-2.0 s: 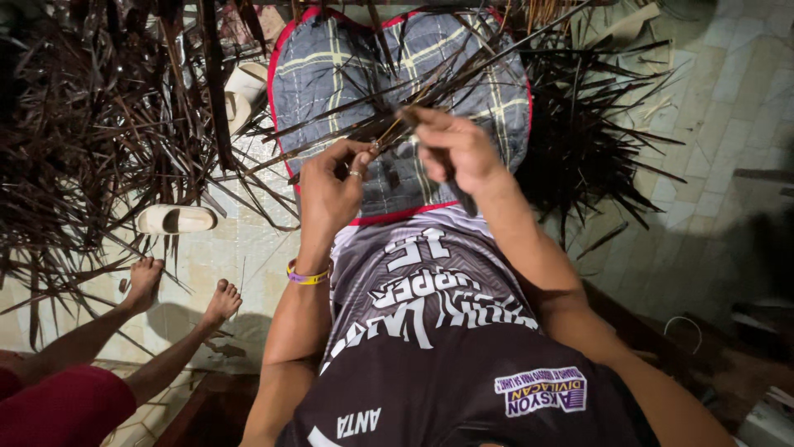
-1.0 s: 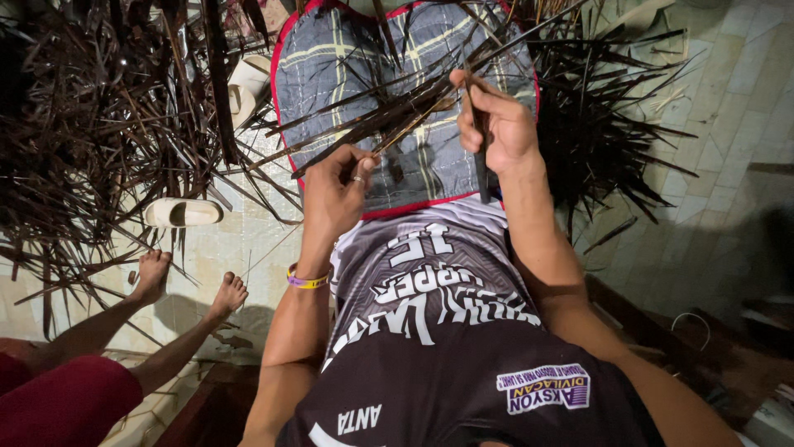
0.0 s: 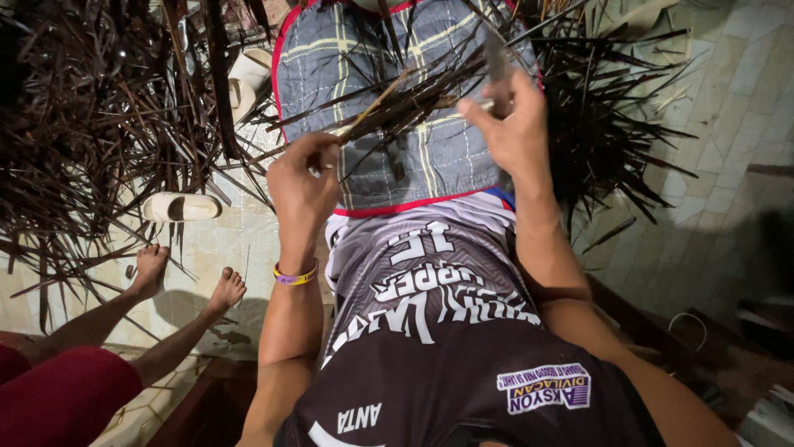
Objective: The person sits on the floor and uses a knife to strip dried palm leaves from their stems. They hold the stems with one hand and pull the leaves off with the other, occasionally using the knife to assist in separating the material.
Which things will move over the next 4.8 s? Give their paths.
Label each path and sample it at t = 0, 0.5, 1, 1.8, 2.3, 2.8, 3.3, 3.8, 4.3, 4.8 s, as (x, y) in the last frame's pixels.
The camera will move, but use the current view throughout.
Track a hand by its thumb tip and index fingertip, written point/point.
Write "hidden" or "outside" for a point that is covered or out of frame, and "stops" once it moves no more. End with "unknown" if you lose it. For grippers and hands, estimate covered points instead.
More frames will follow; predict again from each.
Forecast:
knife with black handle: (498, 68) (508, 116) (507, 133) (492, 118) (481, 118) (538, 115) (593, 130) outside (443, 78) (273, 95)
thin tan palm stem: (378, 103) (372, 117) (364, 118) (404, 103) (429, 102) (513, 72) (580, 68) outside hidden hidden
left hand: (329, 150)/(340, 144) (360, 179)/(324, 155) (348, 183)/(322, 165) (373, 127)/(355, 119) (390, 120)/(388, 114) (408, 128)/(388, 99) (396, 124)/(375, 106) (389, 125)/(366, 105) (434, 159)/(435, 143) (329, 139)/(340, 131)
right hand: (462, 102)/(484, 95) (480, 137)/(514, 106) (480, 153)/(505, 146) (466, 156)/(492, 115) (472, 111)/(473, 89) (519, 105)/(526, 104) (574, 104)/(568, 113) outside (420, 96)/(413, 62) (342, 45)/outside

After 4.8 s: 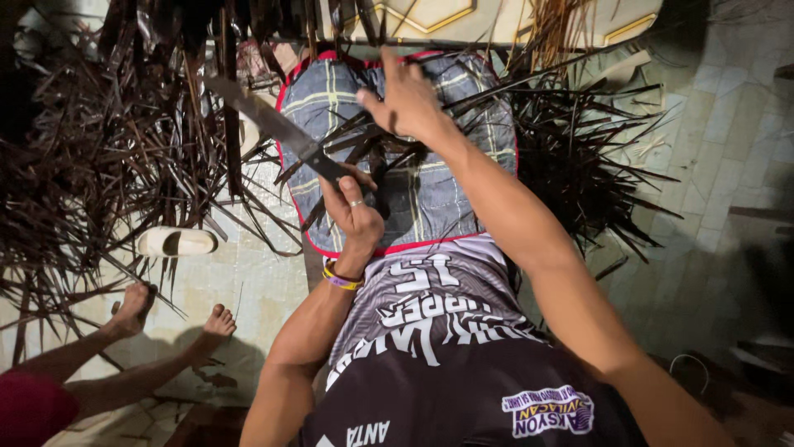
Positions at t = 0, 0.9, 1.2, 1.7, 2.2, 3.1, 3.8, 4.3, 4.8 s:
knife with black handle: (292, 139) (306, 125) (303, 125) (294, 129) (315, 115) (453, 104) (446, 105) (435, 102) (440, 110)
bunch of dark leaf strips: (395, 137) (496, 143) hidden hidden hidden hidden hidden hidden hidden
long dark palm leaf with stem: hidden hidden hidden hidden hidden hidden outside (393, 3) outside
left hand: (342, 179)/(352, 171) (356, 175)/(365, 170) (355, 175)/(365, 173) (354, 176)/(363, 168) (369, 169)/(372, 165) (376, 30)/(366, 34) (383, 50)/(381, 48) (435, 129)/(440, 146) (388, 111)/(393, 113)
right hand: (355, 94)/(385, 48) (522, 161)/(524, 142) (518, 186)/(535, 130) (420, 171)/(423, 157) (586, 157)/(599, 146) (437, 130)/(430, 112) (424, 136)/(422, 112) (409, 129)/(413, 130) (420, 135)/(426, 136)

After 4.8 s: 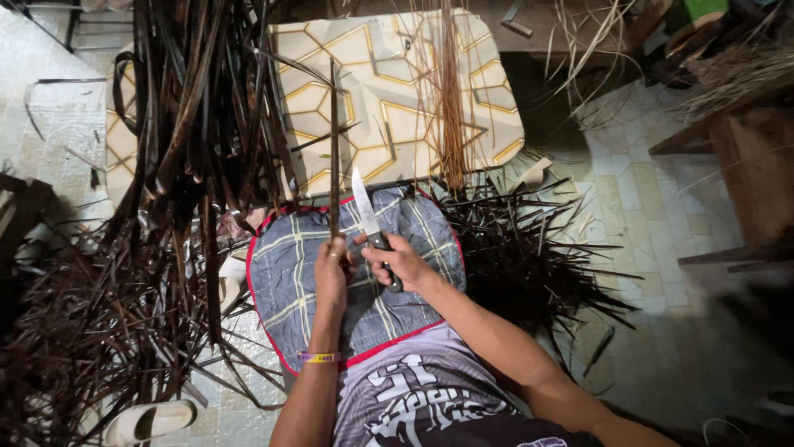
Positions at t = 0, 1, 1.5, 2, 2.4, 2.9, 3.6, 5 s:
knife with black handle: (373, 228) (355, 251) (357, 263) (358, 270) (346, 268) (347, 267) (351, 277) (374, 267)
long dark palm leaf with stem: (335, 161) (342, 187) (364, 208) (367, 211) (359, 210) (364, 211) (359, 214) (369, 228)
left hand: (339, 239)/(344, 240) (336, 253)/(344, 256) (350, 262)/(359, 272) (356, 271)/(357, 262) (343, 267)/(355, 277) (345, 273)/(356, 274) (325, 283)/(330, 271) (319, 305)/(327, 289)
right hand: (362, 250)/(367, 250) (367, 261)/(364, 250) (368, 269)/(372, 265) (365, 274)/(373, 271) (350, 275)/(360, 266) (356, 279)/(363, 272) (365, 287)/(358, 278) (372, 267)/(368, 246)

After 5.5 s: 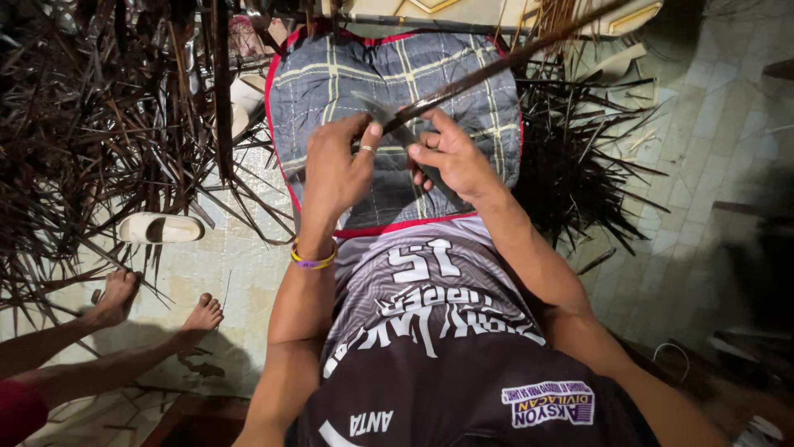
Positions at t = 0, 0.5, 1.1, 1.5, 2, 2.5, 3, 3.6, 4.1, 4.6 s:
knife with black handle: (401, 132) (424, 129) (422, 135) (449, 124) (454, 127) (508, 117) (426, 137) (403, 138) (388, 137) (409, 115)
long dark palm leaf with stem: (484, 72) (443, 81) (421, 97) (378, 130) (391, 137) (425, 119) (413, 83) (405, 70) (398, 63) (428, 70)
left hand: (382, 126)/(379, 122) (365, 148)/(372, 139) (395, 116)/(396, 120) (362, 142)/(371, 136) (392, 140)/(400, 135) (333, 167)/(343, 149) (381, 136)/(382, 136) (373, 128)/(387, 130) (373, 134)/(374, 129) (363, 165)/(367, 162)
right hand: (411, 149)/(413, 116) (424, 134)/(422, 105) (419, 141)/(418, 106) (444, 120)/(442, 93) (434, 118)/(425, 106) (503, 89)/(500, 77) (423, 126)/(405, 128) (408, 140)/(397, 136) (399, 147)/(392, 120) (420, 126)/(413, 102)

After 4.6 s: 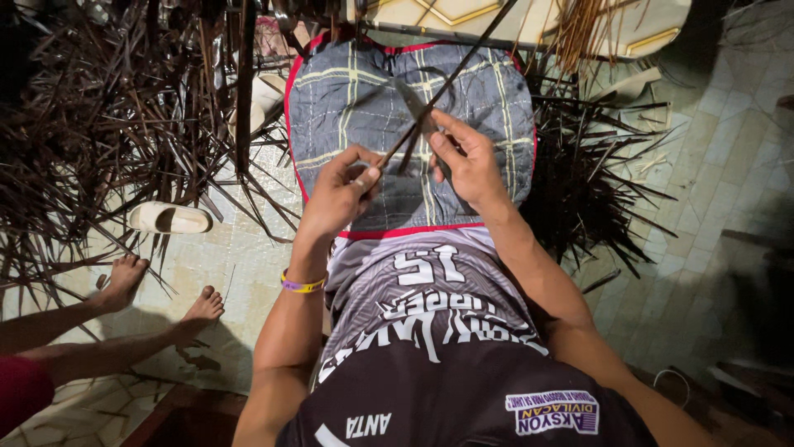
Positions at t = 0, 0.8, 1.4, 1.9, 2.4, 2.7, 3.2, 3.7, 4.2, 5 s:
knife with black handle: (426, 124) (434, 121) (437, 120) (461, 132) (473, 128) (487, 126) (472, 141) (490, 128) (454, 140) (423, 158)
long dark palm leaf with stem: (447, 82) (478, 70) (446, 101) (414, 135) (390, 143) (348, 114) (424, 141) (442, 129) (462, 109) (472, 100)
left hand: (377, 170)/(381, 167) (414, 132)/(423, 126) (429, 129)/(430, 115) (384, 169)/(393, 162) (340, 179)/(348, 173) (309, 169)/(314, 159) (411, 140)/(425, 130) (382, 177)/(389, 171) (389, 168)/(392, 182) (404, 150)/(410, 158)
right hand: (435, 136)/(430, 112) (442, 130)/(441, 110) (445, 130)/(446, 104) (465, 121)/(465, 98) (477, 118)/(483, 94) (493, 111)/(499, 88) (478, 125)/(466, 111) (497, 114)/(490, 91) (458, 131)/(450, 107) (431, 158)/(417, 133)

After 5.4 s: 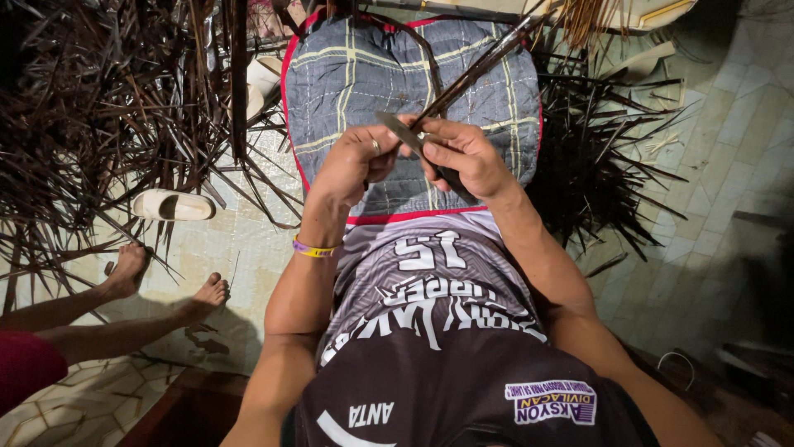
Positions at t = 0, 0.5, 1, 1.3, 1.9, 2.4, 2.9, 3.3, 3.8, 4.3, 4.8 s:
knife with black handle: (422, 151) (421, 140) (451, 122) (462, 120) (463, 119) (473, 108) (497, 98) (462, 117) (471, 125) (431, 122) (449, 139)
long dark palm leaf with stem: (471, 75) (480, 71) (448, 89) (449, 97) (454, 94) (407, 126) (368, 126) (409, 84) (427, 93) (463, 83) (455, 92)
left hand: (398, 132)/(394, 154) (404, 138)/(414, 138) (381, 151)/(393, 138) (361, 161)/(371, 150) (383, 144)/(395, 137) (326, 166)/(336, 162) (231, 176)/(242, 177) (378, 108)/(376, 118) (389, 127)/(395, 134) (405, 123)/(412, 112) (385, 142)/(399, 133)
right hand: (422, 145)/(405, 118) (425, 139)/(414, 117) (452, 113)/(448, 89) (460, 108)/(458, 81) (465, 112)/(463, 87) (476, 101)/(475, 76) (501, 80)/(502, 60) (457, 89)/(444, 53) (470, 84)/(456, 58) (435, 118)/(425, 100) (442, 120)/(430, 104)

